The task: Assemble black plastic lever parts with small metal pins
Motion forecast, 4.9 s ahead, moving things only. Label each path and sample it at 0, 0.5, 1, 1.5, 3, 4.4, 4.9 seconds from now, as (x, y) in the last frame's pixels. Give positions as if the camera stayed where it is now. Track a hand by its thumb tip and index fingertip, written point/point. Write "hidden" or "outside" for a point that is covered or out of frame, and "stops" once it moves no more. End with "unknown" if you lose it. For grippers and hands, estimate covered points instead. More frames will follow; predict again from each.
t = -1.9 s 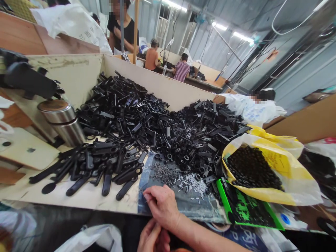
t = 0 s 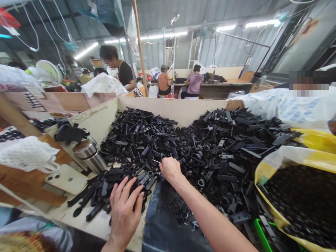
black plastic lever with ring end: hidden hidden (189, 210) (167, 228) outside outside outside
thin metal rod tool: (156, 162) (191, 167) (185, 178) (180, 188) hidden hidden hidden
left hand: (140, 193)/(143, 187) (166, 175)/(170, 176) (176, 190)/(177, 189) (168, 207)/(170, 207) (185, 233)/(189, 225) outside outside
right hand: (159, 164)/(162, 162) (179, 173)/(182, 182) (194, 208)/(198, 223) (184, 190)/(185, 192) unknown

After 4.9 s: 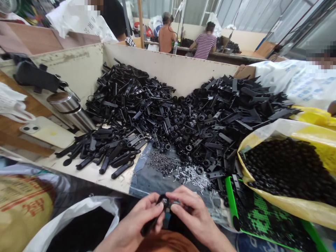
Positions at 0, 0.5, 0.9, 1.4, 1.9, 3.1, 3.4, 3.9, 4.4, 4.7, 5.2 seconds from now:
black plastic lever with ring end: (154, 218) (163, 203) (162, 207) (158, 210) (145, 169) (137, 188) (140, 186) (146, 187) (152, 190) (160, 188) (168, 192)
small metal pin: hidden hidden hidden hidden hidden (171, 171) (168, 176) (161, 185) (164, 190) (172, 186) (179, 186)
left hand: (166, 202)/(166, 207) (172, 203)/(170, 200) (173, 208)/(171, 206) (167, 209)/(167, 209) (146, 168)/(146, 167) (149, 181)/(147, 190) (153, 180)/(151, 188) (159, 181)/(158, 188) (165, 186)/(163, 193) (172, 184)/(166, 191) (177, 184)/(173, 190)
right hand: (173, 204)/(165, 195) (171, 191)/(168, 193) (168, 197)/(165, 192) (166, 204)/(163, 195) (178, 187)/(173, 187) (172, 169)/(170, 173) (165, 172)/(167, 179) (164, 180)/(162, 187) (167, 187)/(165, 194) (175, 187)/(172, 190) (182, 189)/(179, 187)

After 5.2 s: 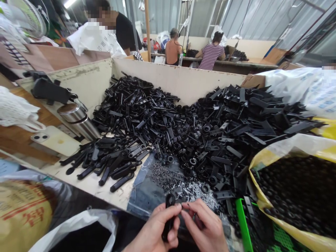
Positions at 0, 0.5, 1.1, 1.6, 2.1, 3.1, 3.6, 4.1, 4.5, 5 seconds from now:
black plastic lever with ring end: (169, 213) (168, 216) (167, 213) (161, 208) (160, 208) (159, 205) (174, 213) (175, 203) (176, 195) (168, 198)
thin metal rod tool: hidden hidden hidden hidden hidden hidden hidden (274, 230) (265, 227) (189, 214)
left hand: (179, 204)/(174, 211) (174, 230)/(178, 213) (167, 228)/(168, 204) (168, 207)/(168, 216) (164, 207)/(167, 211) (164, 208)/(162, 204) unknown
right hand: (185, 211)/(182, 208) (177, 211)/(174, 211) (175, 211)/(176, 227) (174, 220)/(166, 210) (180, 223)/(165, 211) (167, 219)/(168, 217) (183, 229)/(182, 229) (276, 238)/(272, 231) (278, 235)/(266, 232) (177, 210)/(172, 219)

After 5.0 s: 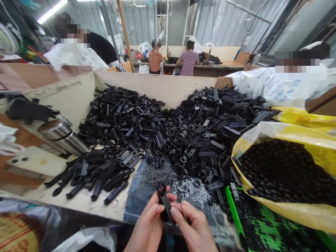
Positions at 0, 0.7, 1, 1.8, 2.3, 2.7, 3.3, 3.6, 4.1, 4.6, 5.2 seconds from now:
black plastic lever with ring end: (162, 200) (161, 198) (163, 203) (144, 199) (129, 200) hidden hidden hidden hidden hidden hidden
black plastic lever with ring end: hidden hidden hidden hidden hidden hidden (160, 186) (146, 193) (153, 191) (156, 207) (155, 219)
thin metal rod tool: (183, 210) (186, 210) hidden hidden hidden (154, 156) (165, 199) (166, 164) (163, 193) hidden hidden
flat black plastic plate: (167, 207) (164, 205) (165, 211) (150, 207) (134, 206) hidden hidden hidden hidden hidden hidden
left hand: (163, 204)/(168, 189) (167, 199)/(170, 193) (169, 202)/(173, 199) (145, 194)/(150, 186) (129, 194)/(134, 192) (111, 165)/(109, 153) (150, 196)/(160, 181) (150, 184)/(155, 180) (154, 190)/(158, 186) (158, 207)/(162, 196) (162, 216)/(166, 209)
right hand: (171, 208)/(168, 219) (169, 206)/(171, 206) (170, 205)/(172, 210) (145, 216)/(151, 207) (139, 221)/(137, 208) (152, 161)/(154, 162) (165, 192)/(166, 194) (166, 164)/(162, 157) (163, 184)/(157, 184) (165, 197)/(162, 200) (166, 212)/(164, 208)

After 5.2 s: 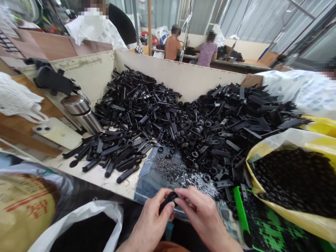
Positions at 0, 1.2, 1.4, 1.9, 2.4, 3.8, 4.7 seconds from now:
black plastic lever with ring end: (167, 202) (157, 211) (158, 211) (158, 212) (151, 199) (154, 191) (167, 202)
thin metal rod tool: hidden (180, 197) (182, 195) (188, 192) (193, 190) hidden hidden
small metal pin: hidden hidden hidden hidden hidden (167, 189) (179, 195)
left hand: (173, 201)/(176, 196) (168, 212)/(165, 206) (169, 214)/(168, 213) (169, 214)/(169, 213) (161, 200)/(159, 201) (169, 187)/(165, 195) (177, 199)/(173, 200)
right hand: (180, 198)/(176, 194) (165, 206)/(160, 196) (167, 205)/(160, 197) (164, 209)/(159, 199) (176, 195)/(172, 188) (170, 188)/(168, 190) (182, 197)/(179, 197)

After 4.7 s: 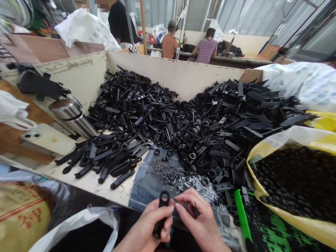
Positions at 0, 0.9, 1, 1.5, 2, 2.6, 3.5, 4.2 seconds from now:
black plastic lever with ring end: (162, 210) (162, 205) (161, 205) (159, 205) (159, 204) (159, 206) (151, 188) (156, 198)
thin metal rod tool: hidden hidden hidden hidden (165, 207) (164, 207) hidden (160, 201)
left hand: (173, 206)/(169, 207) (164, 209)/(167, 201) (163, 208)/(167, 207) (165, 202)/(167, 210) (164, 203)/(166, 210) (165, 200)/(165, 208) (157, 189)/(156, 186) (161, 196)/(162, 195)
right hand: (178, 203)/(175, 204) (170, 208)/(165, 212) (170, 209)/(163, 211) (176, 213)/(168, 200) (178, 215)/(167, 209) (178, 215)/(167, 208) (203, 199)/(195, 201) (172, 208)/(161, 204)

